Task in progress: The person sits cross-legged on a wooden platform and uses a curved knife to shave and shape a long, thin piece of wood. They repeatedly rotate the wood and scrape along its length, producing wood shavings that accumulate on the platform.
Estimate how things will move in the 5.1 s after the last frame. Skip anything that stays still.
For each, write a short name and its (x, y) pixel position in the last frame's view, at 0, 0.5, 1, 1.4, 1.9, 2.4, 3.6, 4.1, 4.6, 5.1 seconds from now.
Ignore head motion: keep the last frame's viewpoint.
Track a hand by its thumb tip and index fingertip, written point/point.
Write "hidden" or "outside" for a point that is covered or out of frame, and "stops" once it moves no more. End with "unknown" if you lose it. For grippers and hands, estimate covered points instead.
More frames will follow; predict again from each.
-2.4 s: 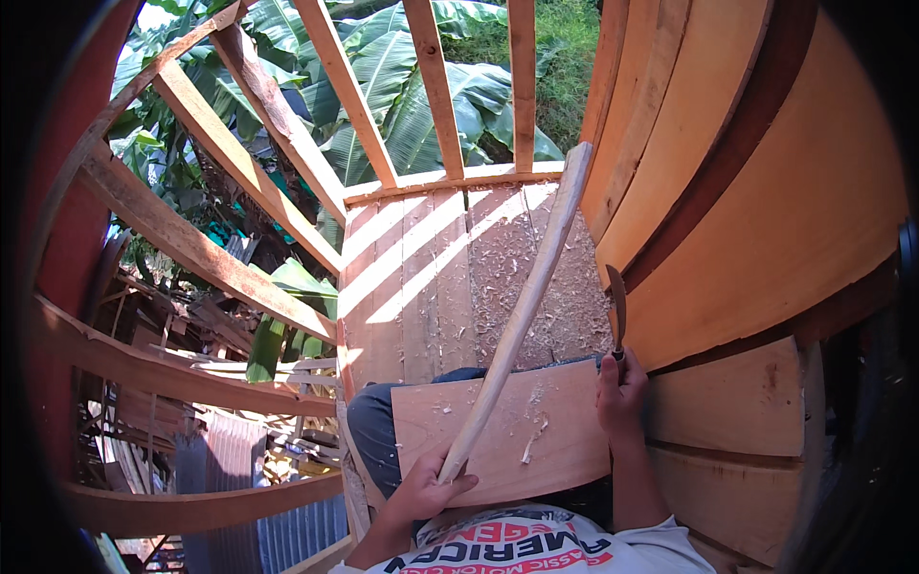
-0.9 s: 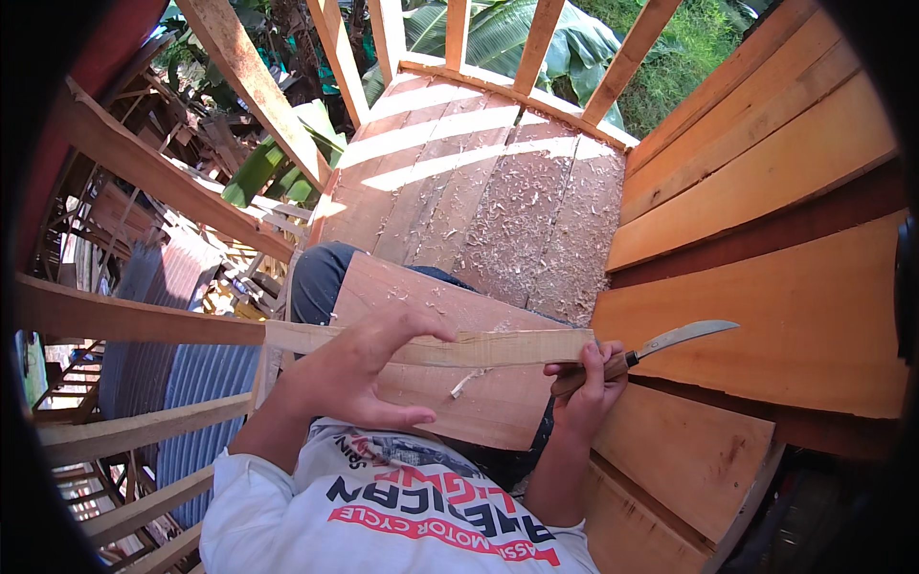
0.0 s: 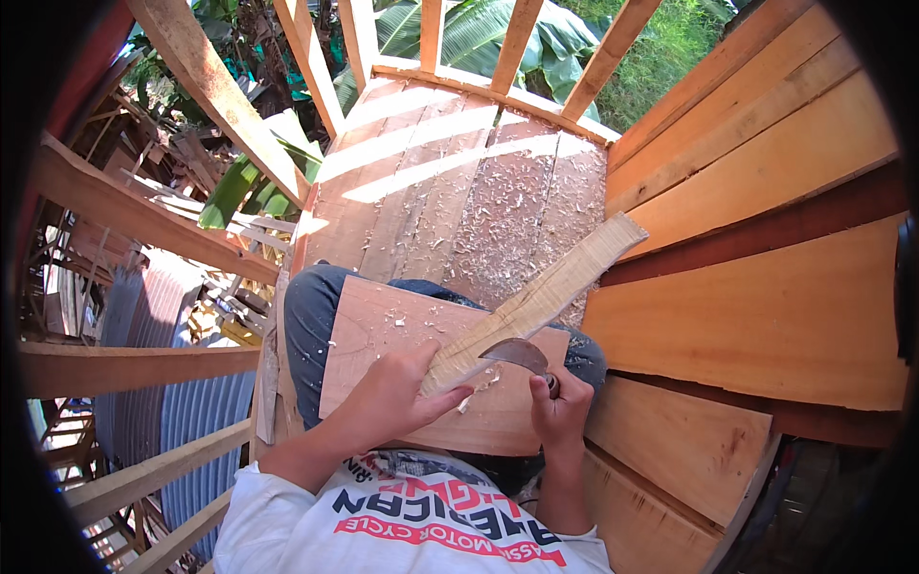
long thin wooden slat: (505, 324) (489, 344) (498, 363) (487, 350) (464, 374) (460, 365) (455, 357) (454, 355) (460, 357) (460, 370)
curved knife: (531, 359) (596, 337) (607, 333) (514, 383) (599, 333) (541, 355) (546, 333) (535, 327) (544, 334) (524, 349)
left hand: (470, 394)/(448, 355) (457, 423)/(438, 389) (459, 435)/(448, 400) (447, 429)/(436, 396) (411, 429)/(382, 403) (412, 426)/(383, 401) (410, 426)/(382, 398) (413, 424)/(386, 397) (418, 427)/(391, 397) (423, 438)/(393, 409)
right hand: (529, 375)/(548, 388) (590, 351)/(600, 371) (586, 346)/(597, 371) (502, 392)/(529, 397) (562, 358)/(581, 378) (528, 371)/(558, 385) (502, 371)/(541, 379) (517, 347)/(552, 363) (524, 356)/(551, 373) (519, 355)/(547, 370)

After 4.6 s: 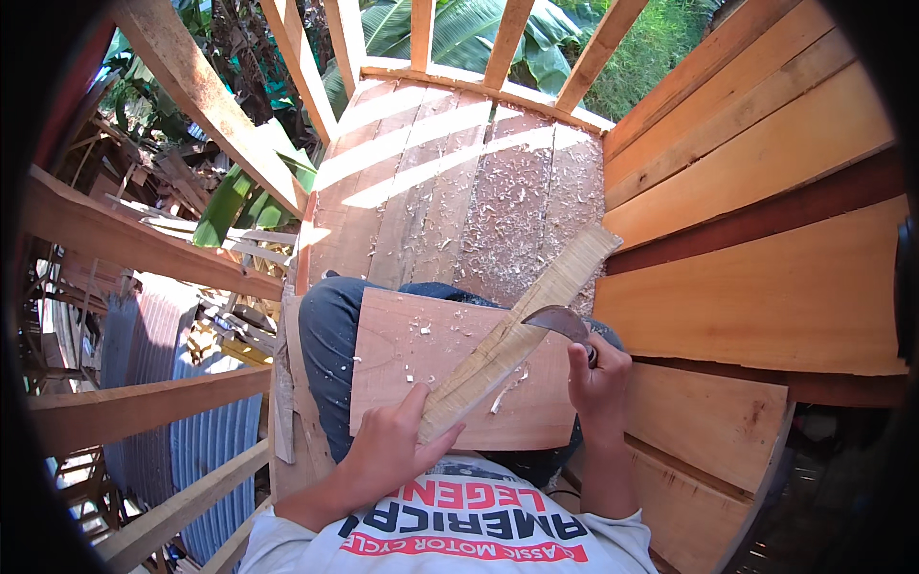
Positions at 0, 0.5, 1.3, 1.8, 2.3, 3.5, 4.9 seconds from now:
long thin wooden slat: (492, 359) (494, 372) (510, 348) (569, 314) (541, 284) (427, 279) (562, 407)
curved knife: (572, 327) (553, 344) (596, 352) (607, 331) (609, 331) (574, 328) (627, 348)
left hand: (458, 433)/(427, 406) (464, 443)/(430, 418) (480, 436)/(462, 405) (530, 409)/(538, 396) (501, 385)/(508, 366) (431, 396)/(427, 374) (511, 481)/(501, 466)
right hand: (556, 351)/(580, 365) (550, 351)/(575, 362) (603, 359)/(577, 382) (609, 347)/(579, 372) (601, 344)/(586, 372) (576, 354)/(582, 361) (613, 366)/(611, 375)

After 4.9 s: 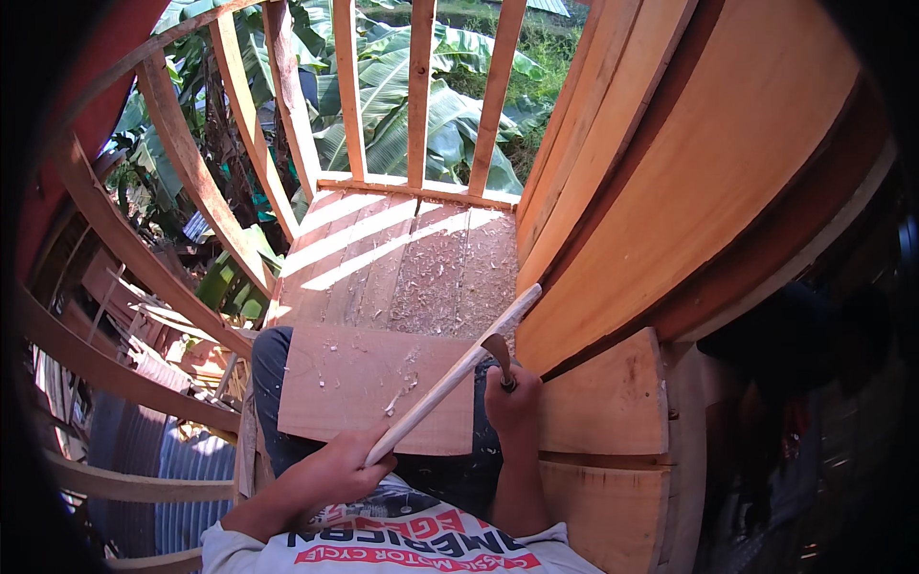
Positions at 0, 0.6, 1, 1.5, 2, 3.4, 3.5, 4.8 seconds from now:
long thin wooden slat: (431, 399) (447, 377) (428, 389) (374, 392) (338, 382) (396, 319) (400, 310) (425, 317)
curved knife: (501, 356) (509, 376) (475, 386) (435, 374) (467, 340) (427, 295) (484, 244) (514, 269)
left hand: (390, 463)/(384, 452) (404, 456)/(395, 449) (378, 462)/(370, 445) (337, 466)/(330, 451) (328, 463)/(324, 462) (349, 402)/(342, 392) (350, 402)/(345, 392) (375, 394)/(375, 378)
right hand: (489, 372)/(494, 384) (498, 383)/(475, 404) (459, 395)/(488, 398) (426, 385)/(466, 390) (460, 358)/(479, 378) (431, 291)/(462, 301) (445, 277)/(472, 291) (496, 284)/(511, 299)

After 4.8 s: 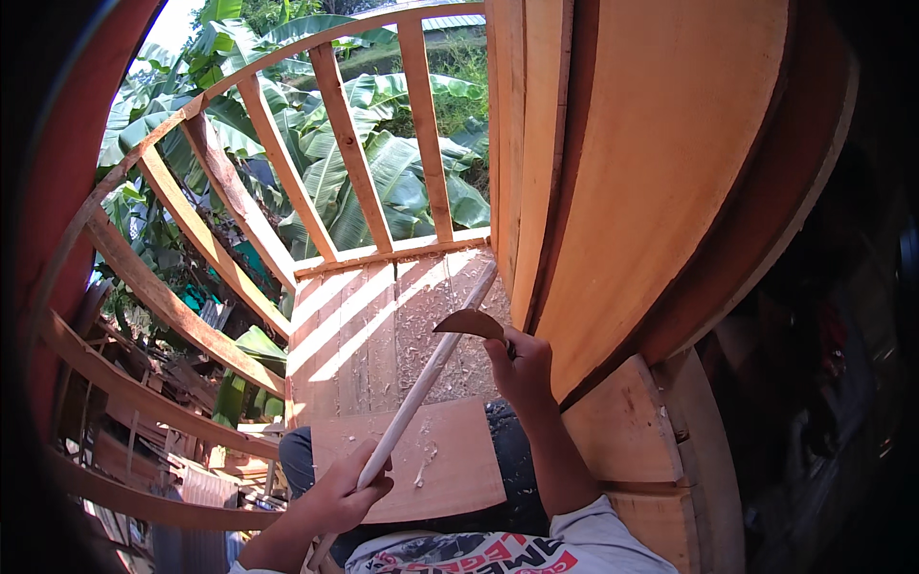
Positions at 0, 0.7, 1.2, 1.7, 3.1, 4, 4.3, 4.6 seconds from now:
long thin wooden slat: (412, 402) (422, 411) (413, 409) (419, 415) (427, 452) (422, 425) (433, 428) (436, 438)
curved knife: (485, 326) (492, 337) (458, 351) (515, 346) (495, 367) (494, 387) (493, 398) (482, 405)
left hand: (388, 485)/(384, 471) (398, 495)/(390, 477) (399, 492)/(392, 481) (399, 509)/(400, 494) (411, 529)/(409, 517) (403, 504)/(413, 499) (415, 501)/(414, 491) (407, 509)/(399, 495)
right hand: (471, 349)/(493, 354) (479, 349)/(507, 361) (454, 365)/(478, 372) (509, 358)/(492, 390) (499, 351)/(488, 385) (500, 394)/(480, 430) (492, 411)/(477, 440) (475, 414)/(494, 423)

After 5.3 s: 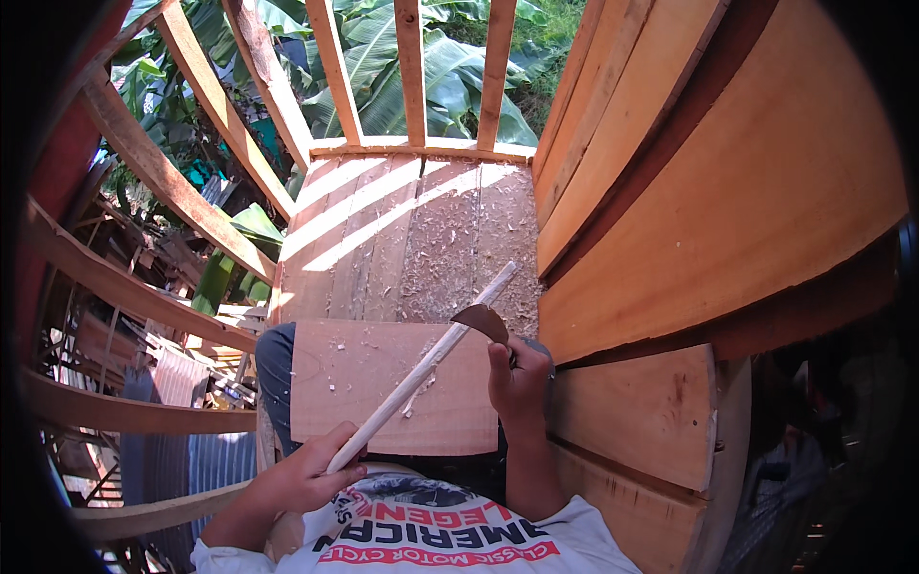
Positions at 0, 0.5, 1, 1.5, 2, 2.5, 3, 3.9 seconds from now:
long thin wooden slat: (404, 390) (408, 396) (414, 390) (390, 348) (441, 365) (430, 378) (424, 359) (387, 377)
curved knife: (492, 326) (499, 329) (483, 347) (450, 334) (494, 339) (520, 325) (487, 345) (559, 296)
left hand: (366, 473)/(362, 455) (374, 472)/(373, 458) (376, 475)/(374, 459) (361, 436)/(362, 419) (401, 444)/(399, 423) (388, 462)/(386, 436) (396, 433)/(369, 402) (358, 441)/(330, 412)
right hand: (479, 344)/(497, 359) (490, 344)/(503, 355) (486, 348)/(503, 359) (451, 348)/(460, 368) (489, 350)/(494, 360) (516, 340)/(520, 353) (478, 359)/(483, 363) (553, 309)/(562, 346)

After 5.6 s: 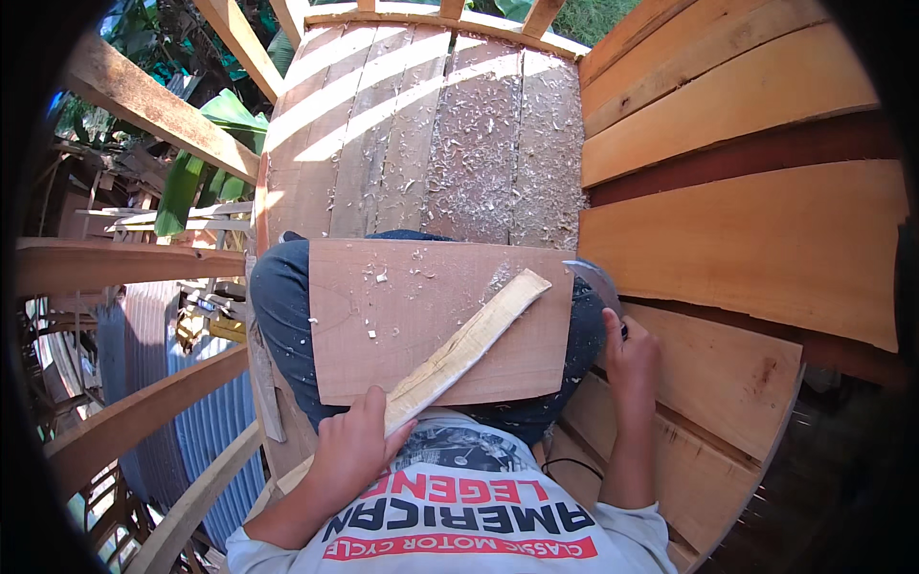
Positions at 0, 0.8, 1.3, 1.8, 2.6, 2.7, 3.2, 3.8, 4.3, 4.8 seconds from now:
long thin wooden slat: (442, 369) (430, 357) (433, 356) (435, 358) (437, 356) (435, 357) (423, 332) (431, 344) (430, 317) (446, 301)
curved knife: (606, 291) (499, 337) (533, 312) (541, 301) (529, 309) (499, 338) (494, 299) (466, 390) (507, 369) (625, 301)
left hand: (411, 424)/(378, 410) (405, 418)/(370, 405) (401, 420)/(366, 408) (403, 422)/(371, 406) (408, 419)/(374, 404) (401, 417)/(368, 401) (395, 403)/(362, 391) (397, 427)/(365, 410) (394, 407)/(359, 387) (404, 384)/(372, 357)
right hand: (586, 312)/(600, 336) (516, 345)/(541, 360) (531, 329)/(552, 349) (536, 319)/(559, 340) (526, 332)/(553, 351) (510, 345)/(540, 358) (493, 336)/(515, 335) (492, 428)/(493, 424) (512, 422)/(507, 411) (590, 360)/(576, 337)

